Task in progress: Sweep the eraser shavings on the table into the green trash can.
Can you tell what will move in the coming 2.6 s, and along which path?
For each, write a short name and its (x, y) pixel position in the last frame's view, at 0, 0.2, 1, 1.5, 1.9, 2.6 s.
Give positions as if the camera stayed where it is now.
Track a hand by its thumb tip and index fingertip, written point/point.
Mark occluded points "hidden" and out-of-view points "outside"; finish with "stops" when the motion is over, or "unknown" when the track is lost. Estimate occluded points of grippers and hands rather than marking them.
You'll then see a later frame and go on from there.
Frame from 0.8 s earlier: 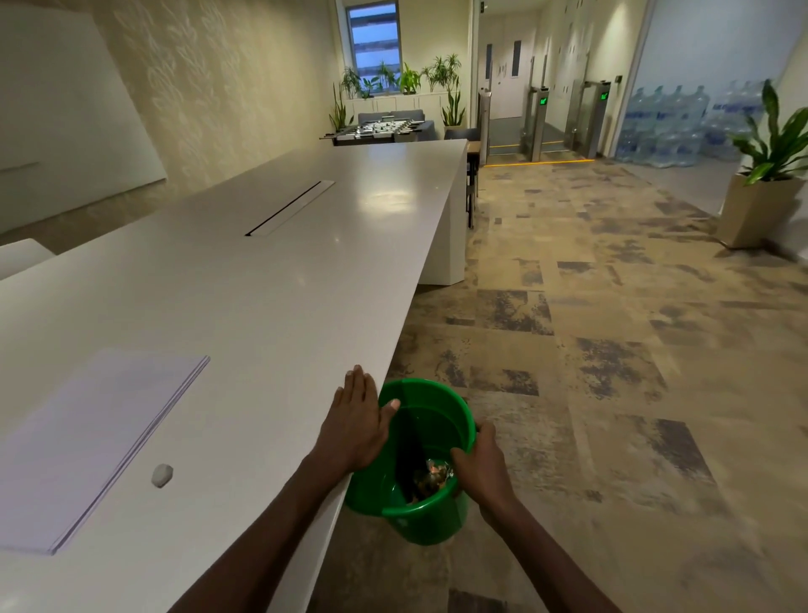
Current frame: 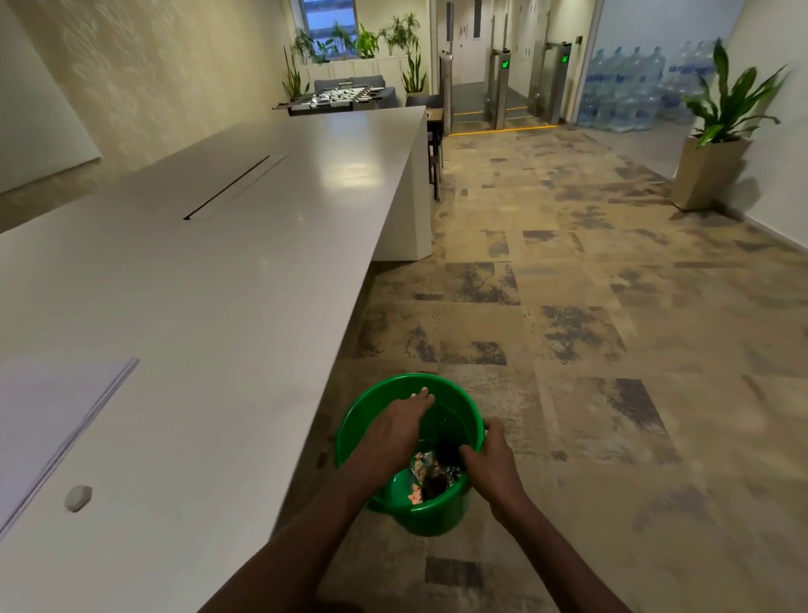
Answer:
green plastic trash can: (412, 452) (440, 445) (491, 444) (480, 475) (472, 497) (462, 513)
left hand: (402, 428)/(429, 383) (438, 420)/(437, 381) (433, 430)/(446, 420) (436, 463)/(441, 459) (434, 481)/(436, 484) (430, 499)/(428, 499)
right hand: (462, 450)/(472, 427) (492, 448)/(499, 423) (536, 454)/(536, 432) (512, 478)/(514, 465) (496, 500)/(500, 488) (486, 516)/(490, 505)

